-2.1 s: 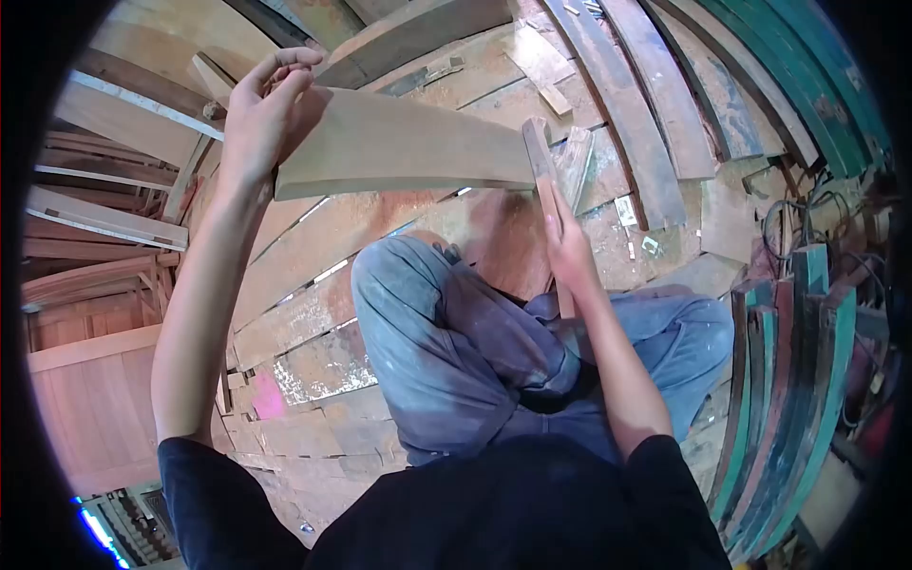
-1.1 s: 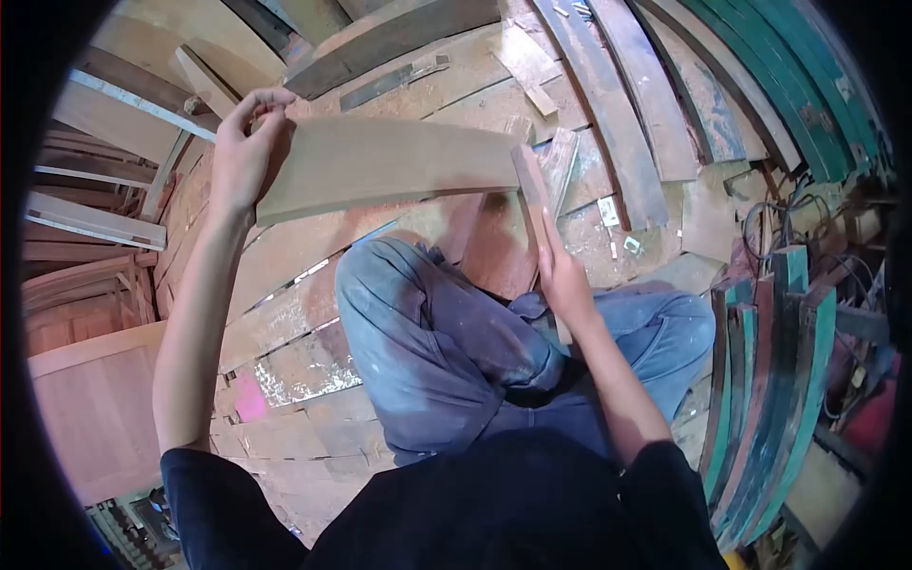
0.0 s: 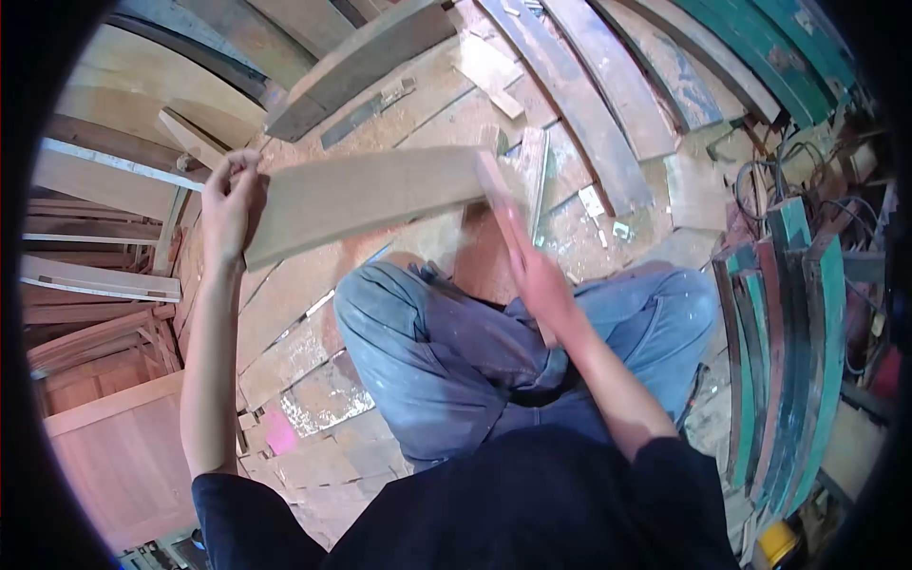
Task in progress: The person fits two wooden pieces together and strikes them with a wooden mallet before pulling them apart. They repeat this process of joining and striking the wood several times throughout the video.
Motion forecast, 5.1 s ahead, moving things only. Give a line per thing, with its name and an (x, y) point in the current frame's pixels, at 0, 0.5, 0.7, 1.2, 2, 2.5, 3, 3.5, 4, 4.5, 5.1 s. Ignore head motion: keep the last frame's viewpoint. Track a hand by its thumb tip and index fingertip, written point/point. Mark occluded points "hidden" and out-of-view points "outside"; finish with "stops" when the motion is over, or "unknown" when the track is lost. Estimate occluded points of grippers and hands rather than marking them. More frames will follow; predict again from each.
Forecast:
wide wooden board: (368, 195) (367, 197) (366, 191) (362, 187) (318, 234) (328, 254) (324, 260) (319, 265) (313, 274) (323, 255) (319, 248)
wooden stick with sandpaper-wrapped end: (513, 232) (519, 234) (513, 224) (538, 247) (448, 281) (466, 322) (450, 327) (441, 332) (405, 385) (418, 368) (427, 371)
left hand: (251, 162)/(256, 153) (253, 164)/(256, 156) (253, 161)/(257, 144) (256, 156)/(260, 137) (315, 154)/(311, 90) (318, 168)/(326, 113) (300, 173)/(313, 132) (399, 311)/(294, 139) (288, 203)/(294, 112) (320, 209)/(342, 140) (337, 233)/(315, 165)
right hand: (511, 247)/(515, 205) (519, 253)/(521, 211) (512, 236)/(514, 197) (540, 259)/(537, 225) (543, 303)/(505, 379) (548, 333)/(514, 401) (535, 346)/(514, 413) (527, 342)/(494, 416) (475, 415)/(392, 430) (347, 360)/(230, 350) (398, 349)/(242, 333)

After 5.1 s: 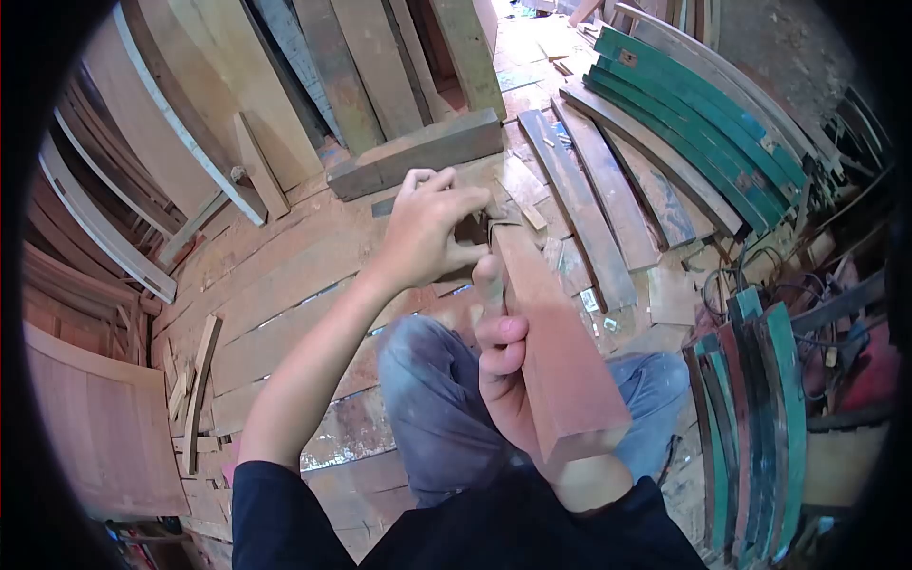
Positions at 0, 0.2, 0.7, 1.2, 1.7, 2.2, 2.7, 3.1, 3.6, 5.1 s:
wide wooden board: (463, 256) (470, 251) (483, 254) (497, 253) (490, 254) (510, 232) (483, 236) (475, 238) (483, 228) (475, 235)
wooden stick with sandpaper-wrapped end: (546, 321) (544, 308) (460, 150) (505, 119) (626, 158) (698, 176) (610, 271) (592, 289) (557, 279) (535, 312)
left hand: (477, 251)/(485, 206) (482, 248)/(489, 204) (467, 228)/(460, 191) (488, 220)/(476, 181) (540, 237)/(527, 190) (528, 201)/(517, 176) (457, 196)/(448, 187) (432, 189)/(424, 189) (454, 178)/(442, 180) (439, 182)/(435, 181)
right hand: (571, 272)/(482, 256) (577, 282)/(502, 268) (579, 318)/(532, 289) (604, 152)/(572, 127) (692, 89)/(675, 86) (742, 253)/(726, 237) (633, 294)/(616, 286) (608, 303)/(586, 302) (564, 312)/(568, 294) (538, 347)/(550, 316)

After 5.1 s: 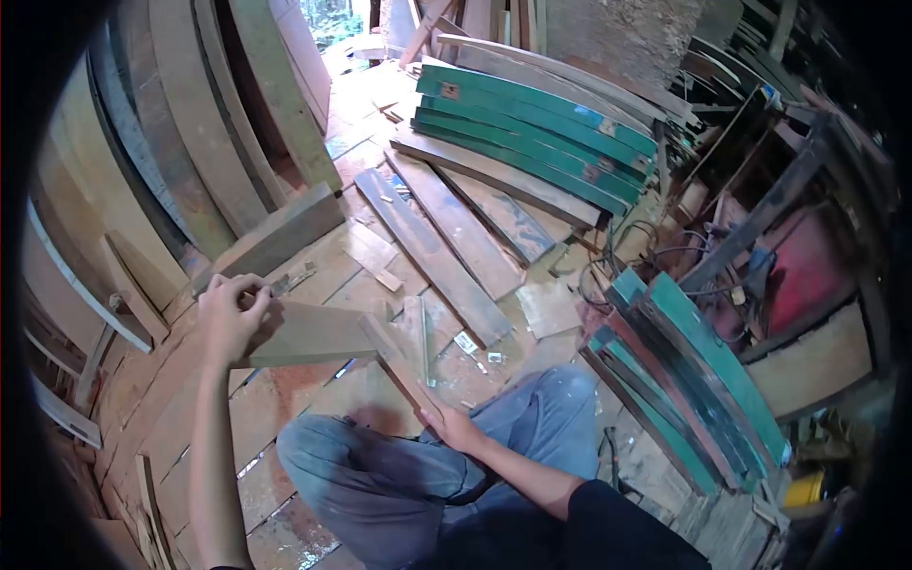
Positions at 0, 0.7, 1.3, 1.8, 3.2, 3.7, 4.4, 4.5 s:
wide wooden board: (314, 335) (308, 342) (289, 346) stops
wooden stick with sandpaper-wrapped end: (408, 379) (398, 356) (414, 386) (406, 370) (376, 376) (401, 393) (405, 357) (386, 358)
left hand: (265, 294)/(263, 293) (253, 311)/(251, 311) (247, 314)/(246, 311) (259, 296)/(259, 293) (249, 317)/(247, 314) (257, 319)/(254, 317) (286, 288)/(279, 282) (287, 286)/(279, 283)
right hand: (423, 410)/(424, 377) (406, 385)/(409, 354) (424, 412)/(426, 379) (415, 399)/(421, 371) (384, 401)/(384, 367) (420, 426)/(415, 390) (426, 393)/(424, 369) (413, 398)/(410, 371)

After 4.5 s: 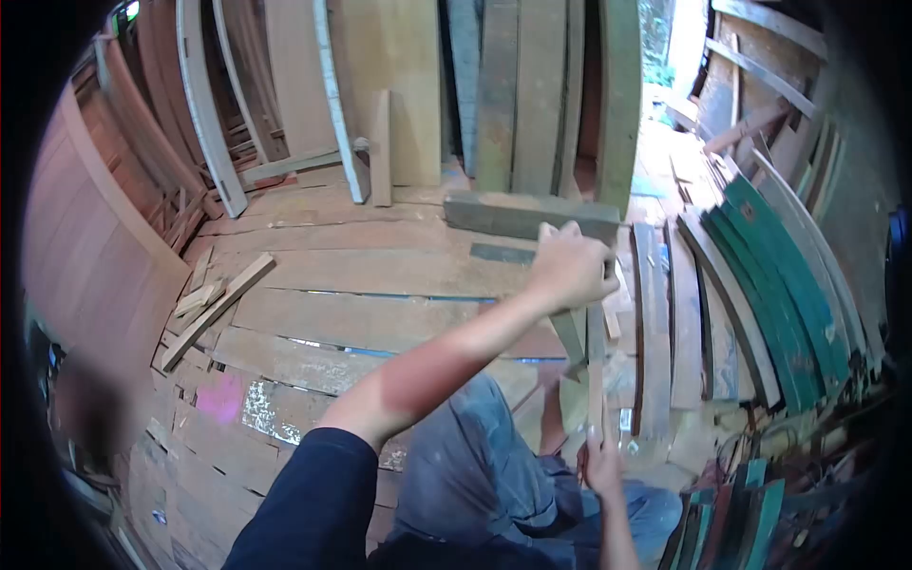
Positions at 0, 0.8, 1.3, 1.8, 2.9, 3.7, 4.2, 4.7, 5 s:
wide wooden board: (570, 331) (546, 334) (562, 339) (582, 332) (560, 335) (579, 342) (563, 339) (596, 337) (597, 343)
wooden stick with sandpaper-wrapped end: (596, 388) (594, 417) (597, 413) (593, 403) (595, 394) (593, 400) (590, 398) (593, 395) (601, 403)
left hand: (609, 285)/(599, 275) (554, 283)/(545, 277) (593, 282)/(581, 274) (618, 284)/(607, 276) (547, 288)/(539, 284) (577, 281)/(564, 275) (550, 285)/(540, 279) (632, 262)/(614, 242) (613, 258)/(605, 239)
right hand: (589, 432)/(600, 411) (602, 408)/(586, 426) (599, 407)/(595, 408) (591, 413)/(581, 424) (589, 400)/(587, 414) (589, 402)/(581, 408) (584, 400)/(582, 406) (588, 396)/(581, 404) (594, 407)/(588, 417)

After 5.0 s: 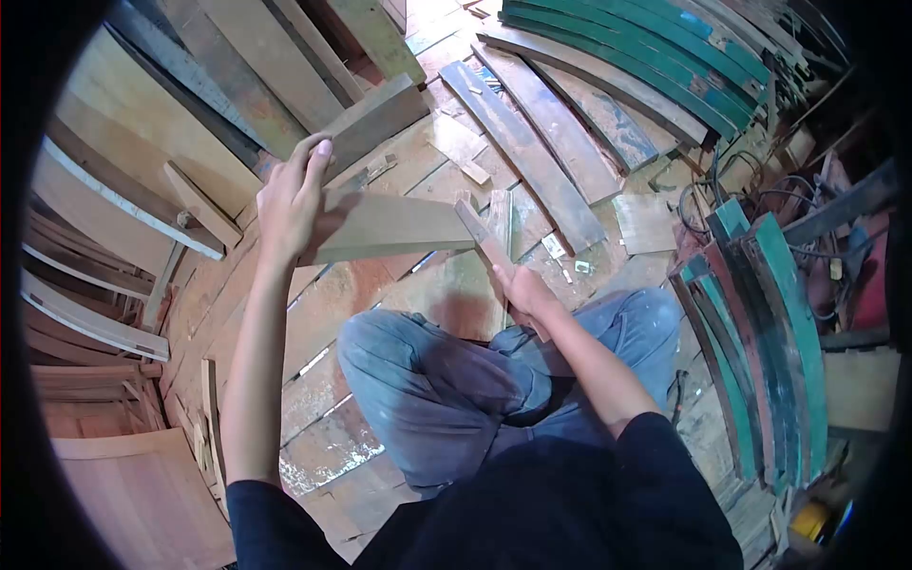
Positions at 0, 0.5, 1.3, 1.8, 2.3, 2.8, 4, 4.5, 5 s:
wide wooden board: (392, 225) (387, 229) (376, 262) (369, 252) (370, 248) (370, 261) (388, 238) (378, 249) (371, 248)
wooden stick with sandpaper-wrapped end: (496, 256) (456, 259) (433, 269) (424, 283) (421, 273) (464, 264) (474, 255) (487, 246) (442, 269)
left hand: (322, 148)/(321, 133) (312, 169)/(317, 164) (289, 245)/(287, 219) (259, 218)/(267, 185) (251, 211)/(248, 174) (256, 241)/(250, 204) (278, 187)/(278, 156) (280, 206)/(278, 173) (276, 201)/(287, 173)
right hand: (488, 267)/(497, 277) (465, 277)/(476, 280) (453, 291)/(469, 290) (443, 304)/(466, 307) (432, 296)/(434, 274) (467, 285)/(478, 285) (476, 273)/(481, 272) (477, 266)/(484, 265) (442, 286)/(449, 286)

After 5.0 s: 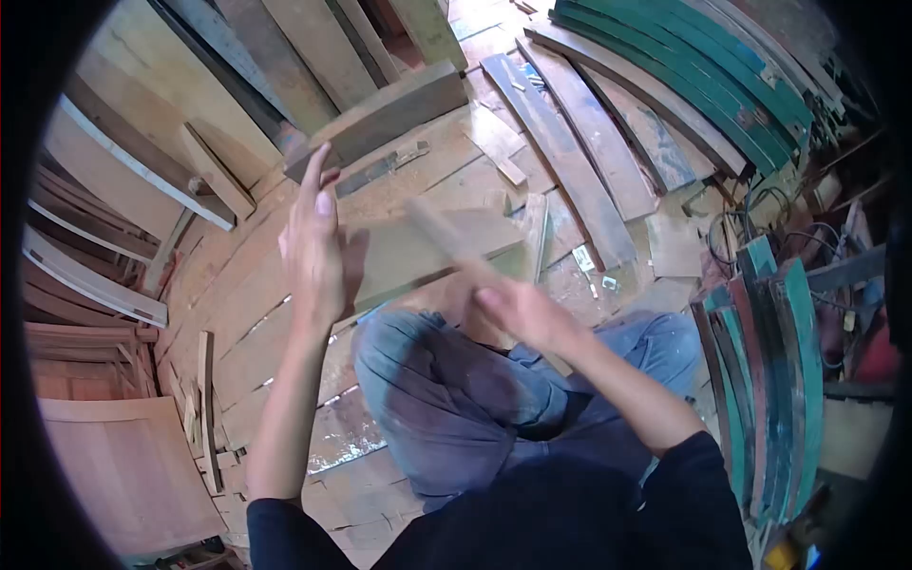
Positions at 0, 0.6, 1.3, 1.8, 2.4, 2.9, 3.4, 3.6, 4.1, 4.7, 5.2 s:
wide wooden board: (420, 252) (433, 237) (422, 255) (447, 240) (438, 247) (434, 254) (445, 238) (431, 237) (426, 227) (406, 226) (389, 226)
wooden stick with sandpaper-wrapped end: (482, 276) (457, 283) (479, 274) (437, 298) (534, 257) (511, 250) (465, 286) (548, 261) (531, 264) (538, 288) (529, 282)
left hand: (314, 185)/(326, 151) (334, 182)/(334, 141) (310, 199)/(320, 154) (319, 171)/(321, 109) (321, 192)/(332, 143) (321, 220)/(318, 166) (320, 196)/(340, 155) (325, 186)/(328, 142) (322, 173)/(330, 138) (325, 198)/(327, 156) (312, 213)/(315, 166)
right hand: (483, 295)/(485, 293) (474, 313)/(482, 298) (478, 294)/(493, 299) (448, 334)/(469, 310) (525, 268)/(529, 267) (504, 259)/(499, 251) (482, 310)/(494, 301) (542, 272)/(554, 282) (528, 274)/(541, 284) (534, 289)/(540, 298) (526, 291)/(537, 301)

